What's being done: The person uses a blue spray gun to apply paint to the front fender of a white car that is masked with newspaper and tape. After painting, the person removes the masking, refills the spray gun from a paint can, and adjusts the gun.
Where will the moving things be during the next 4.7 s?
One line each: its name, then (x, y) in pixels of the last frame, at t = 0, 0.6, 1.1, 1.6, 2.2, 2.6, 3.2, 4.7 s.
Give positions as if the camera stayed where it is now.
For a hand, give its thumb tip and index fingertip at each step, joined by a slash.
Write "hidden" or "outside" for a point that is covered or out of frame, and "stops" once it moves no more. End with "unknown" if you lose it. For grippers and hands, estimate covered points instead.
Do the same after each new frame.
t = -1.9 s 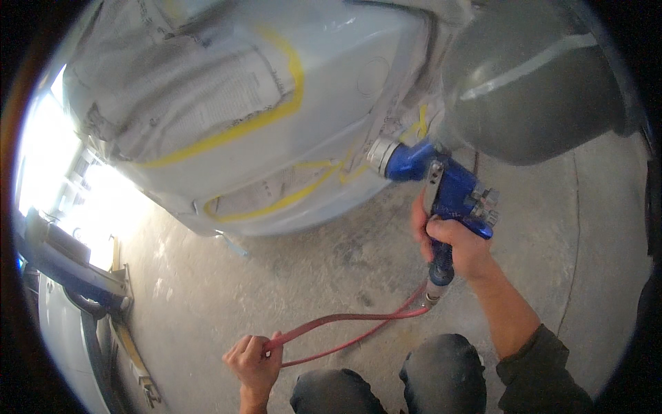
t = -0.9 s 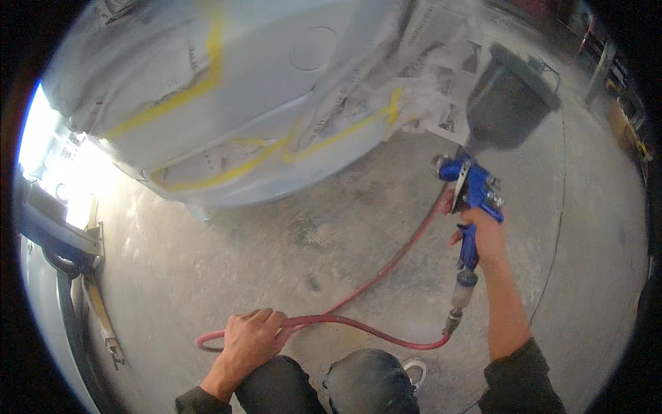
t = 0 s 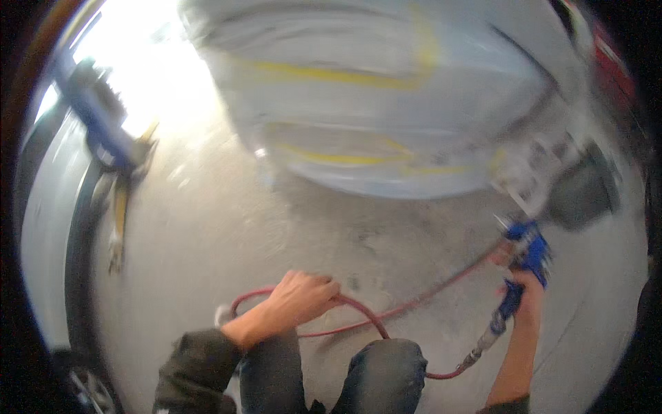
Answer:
blue spray gun with grey cup: (532, 246) (542, 261) (322, 144) (84, 49) (109, 14) hidden (134, 34) (112, 55)
red air hose: (357, 305) (283, 232) (215, 206) (183, 194) (179, 178) (186, 185) (178, 178) (184, 186)
left hand: (332, 303)/(326, 294) (259, 212)/(249, 212) (194, 170)/(180, 174) (168, 152)/(154, 155) (159, 146)/(145, 149) (161, 150)/(148, 151) (156, 151)/(144, 154) (159, 158)/(146, 159)
right hand: (514, 270)/(508, 249) (507, 271)/(515, 252) (281, 170)/(321, 154) (92, 78)/(113, 73) (112, 42)/(119, 55) (98, 46)/(105, 67) (128, 61)/(137, 72) (139, 85)/(141, 110)

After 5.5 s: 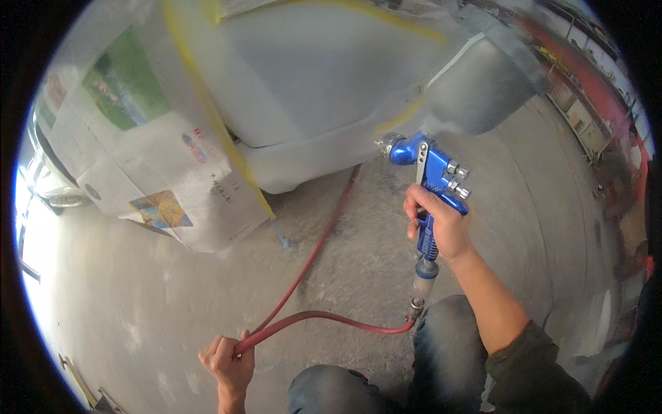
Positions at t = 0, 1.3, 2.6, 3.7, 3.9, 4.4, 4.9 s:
blue spray gun with grey cup: (434, 165) (473, 124) (345, 236) (362, 231) (385, 223) (419, 207) (382, 217)
red air hose: (319, 314) (339, 286) (260, 321) (285, 319) (298, 312) (317, 295) (321, 312)
left hand: (245, 334)/(235, 353) (260, 333)/(254, 352) (219, 346)/(215, 351) (253, 345)/(244, 352) (271, 347)/(260, 351) (281, 348)/(270, 348) (288, 346)/(276, 348)
right hand: (417, 187)/(409, 198) (453, 144)/(451, 159) (329, 257)/(321, 247) (351, 252)/(346, 250) (371, 243)/(366, 241) (400, 227)/(396, 225) (375, 246)/(370, 246)

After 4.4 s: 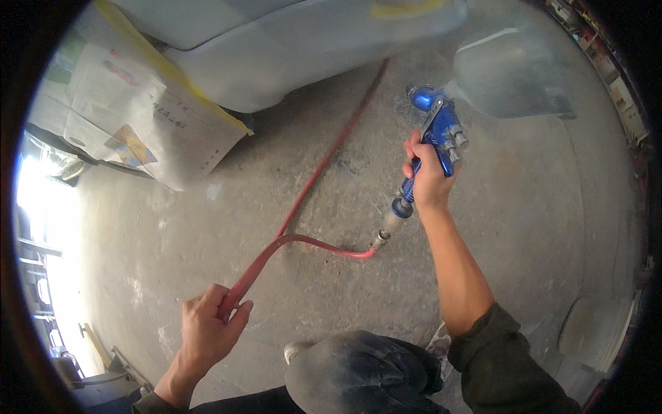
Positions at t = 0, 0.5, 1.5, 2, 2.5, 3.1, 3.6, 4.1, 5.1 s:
blue spray gun with grey cup: (443, 119) (381, 123) (440, 79) (379, 69) (498, 48) (497, 160) (401, 155) (434, 120) (477, 118)
red air hose: (296, 237) (295, 261) (301, 257) (296, 261) (316, 233) (354, 242) (340, 268) (348, 230) (385, 225)
left hand: (243, 306)/(229, 305) (250, 304)/(234, 306) (246, 298)/(230, 303) (241, 290)/(224, 298) (247, 278)/(232, 286) (286, 271)/(280, 276) (295, 290)/(294, 304) (305, 271)/(299, 289) (344, 262)/(339, 276)
right hand: (414, 146)/(408, 143) (369, 168)/(362, 167) (420, 133)/(412, 131) (374, 134)/(362, 141) (478, 96)/(459, 85) (486, 176)/(476, 155) (405, 180)/(394, 165) (428, 135)/(424, 137) (477, 139)/(473, 141)

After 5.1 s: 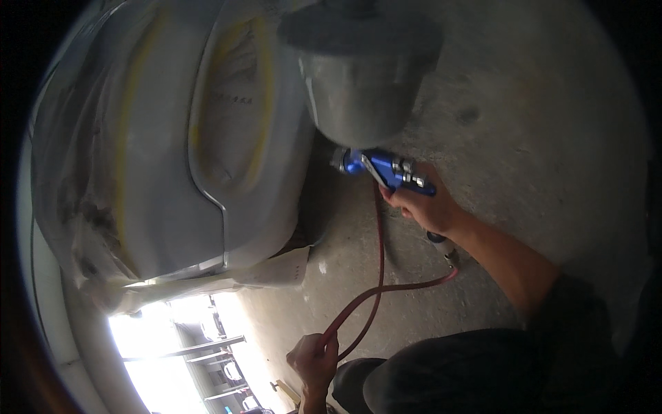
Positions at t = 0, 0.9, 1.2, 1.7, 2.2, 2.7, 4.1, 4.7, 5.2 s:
blue spray gun with grey cup: (380, 166) (338, 123) (319, 111) (332, 33) outside (396, 116) outside outside outside
red air hose: (372, 291) (406, 280) (404, 275) (421, 231) (428, 196) (408, 268) (483, 245) (496, 206) (521, 220)
left hand: (332, 333)/(326, 342) (353, 327)/(344, 332) (354, 327)/(345, 332) (371, 309)/(360, 313) (380, 295)/(369, 297) (350, 312)/(340, 318) (405, 302)/(393, 302) (411, 300)/(406, 309) (432, 328)/(428, 341)
right hand: (388, 194)/(390, 195) (372, 157)/(382, 163) (353, 143)/(362, 150) (362, 57)/(366, 66) (365, 4)/(367, 13) (413, 143)/(399, 142) (464, 17)/(453, 16) outside (499, 34)/(517, 43)

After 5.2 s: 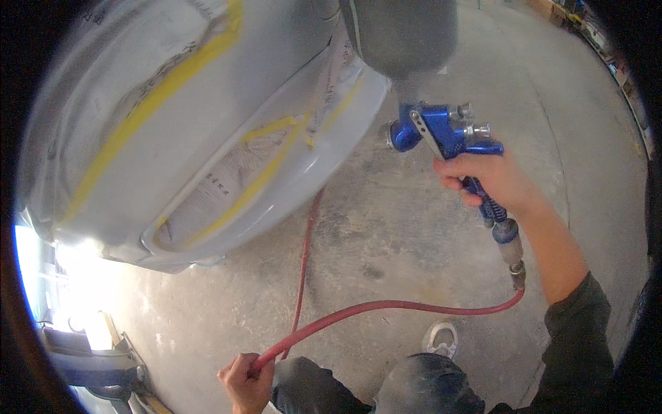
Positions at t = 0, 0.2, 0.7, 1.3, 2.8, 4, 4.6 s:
blue spray gun with grey cup: (437, 124) (447, 123) (491, 128) (463, 216) (432, 200) (445, 220) (385, 304)
red air hose: (376, 304) (386, 300) (407, 293) (357, 316) (311, 314) (306, 317) (281, 344)
left hand: (264, 356)/(258, 365) (278, 358)/(271, 366) (310, 366)/(303, 368) (280, 361)/(275, 370) (251, 370)/(246, 381) (227, 368)/(226, 388) (199, 356)/(196, 366)
right hand: (440, 165)/(450, 179) (450, 158)/(459, 168) (489, 155)/(477, 147) (462, 238)/(453, 224) (429, 224)/(426, 227) (433, 246)/(426, 240) (373, 329)/(364, 309)

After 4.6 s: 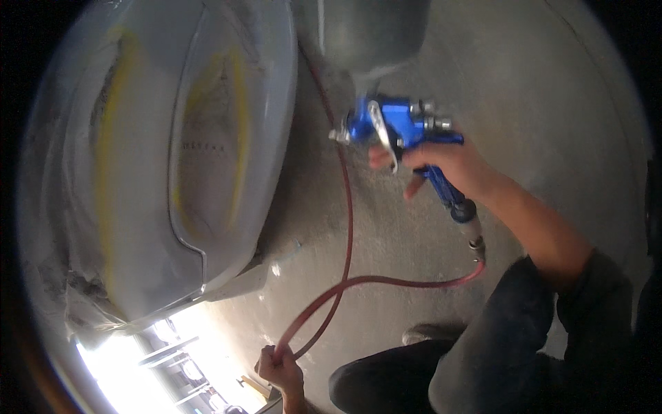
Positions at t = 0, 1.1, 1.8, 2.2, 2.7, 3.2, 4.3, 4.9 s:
blue spray gun with grey cup: (396, 119) (376, 120) (365, 191) (348, 205) (353, 168) (365, 109) (417, 192) (360, 32)
red air hose: (357, 280) (335, 299) (327, 313) (306, 323) (307, 318) (287, 297) (336, 327) (323, 280)
left hand: (278, 346)/(279, 359) (274, 373)/(269, 360) (268, 368)/(262, 355) (259, 384)/(251, 370) (251, 386)/(268, 397) (247, 389)/(260, 399) (307, 354)/(302, 359) (294, 339)/(291, 343)
right hand: (409, 159)/(384, 147) (391, 148)/(384, 158) (378, 213)/(360, 207) (351, 227)/(341, 223) (358, 192)/(355, 199) (361, 136)/(348, 143) (417, 223)/(394, 206) (354, 54)/(359, 66)

